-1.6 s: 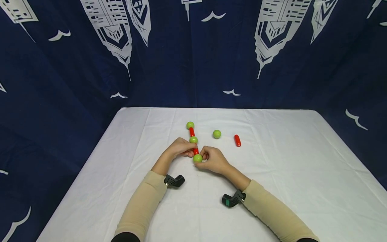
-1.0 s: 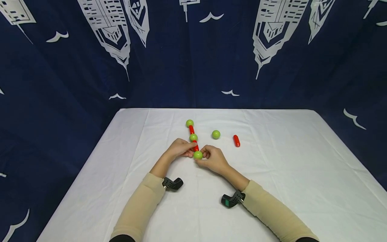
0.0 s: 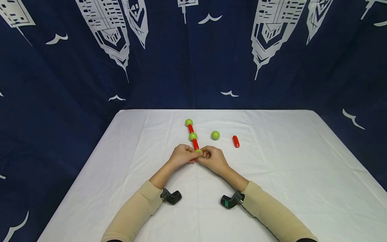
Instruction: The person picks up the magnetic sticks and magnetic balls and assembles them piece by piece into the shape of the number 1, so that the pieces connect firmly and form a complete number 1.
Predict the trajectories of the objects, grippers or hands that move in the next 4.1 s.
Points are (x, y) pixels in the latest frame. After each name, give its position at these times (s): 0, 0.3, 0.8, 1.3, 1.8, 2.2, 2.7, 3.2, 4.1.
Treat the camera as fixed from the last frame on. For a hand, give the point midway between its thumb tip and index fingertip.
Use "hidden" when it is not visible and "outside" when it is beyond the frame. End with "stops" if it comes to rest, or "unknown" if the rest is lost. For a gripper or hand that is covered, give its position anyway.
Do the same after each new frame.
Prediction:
right hand: (202, 156) (203, 155) (203, 154) (213, 150) (229, 144) (237, 140) (239, 140) (239, 141) (235, 146)

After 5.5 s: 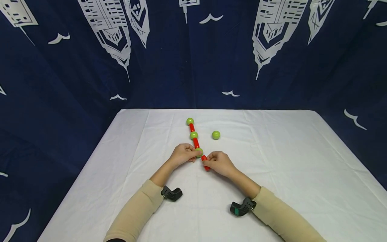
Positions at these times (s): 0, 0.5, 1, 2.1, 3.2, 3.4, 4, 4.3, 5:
red magnetic stick: (206, 163) (202, 162) (201, 161) (201, 160) (201, 161) (200, 160) stops
left hand: (203, 153) (203, 153) (203, 153) (203, 153) (205, 164) (205, 163) (204, 158) stops
right hand: (209, 163) (205, 163) (207, 167) (206, 171) (206, 171) (206, 171) (207, 170) (206, 169) (216, 141)

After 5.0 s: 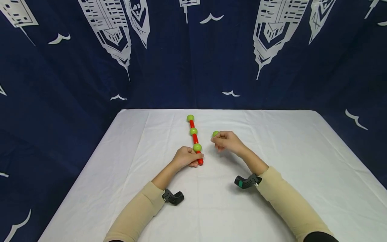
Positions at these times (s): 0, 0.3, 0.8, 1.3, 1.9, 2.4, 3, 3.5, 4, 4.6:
green magnetic ball: (216, 134) (216, 134) (216, 135) (217, 135) (217, 135) (215, 137) (213, 143) (211, 150) (208, 158) (205, 167)
right hand: (216, 141) (220, 131) (223, 131) (221, 134) (220, 135) (219, 137) (216, 144) (214, 151) (212, 159) (209, 169)

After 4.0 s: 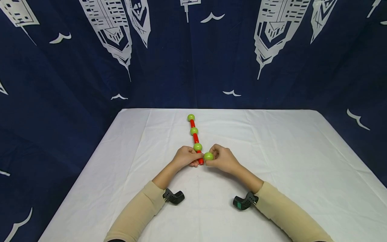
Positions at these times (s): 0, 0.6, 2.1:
green magnetic ball: (209, 157) (206, 166) (204, 167)
right hand: (212, 159) (209, 169) (207, 169)

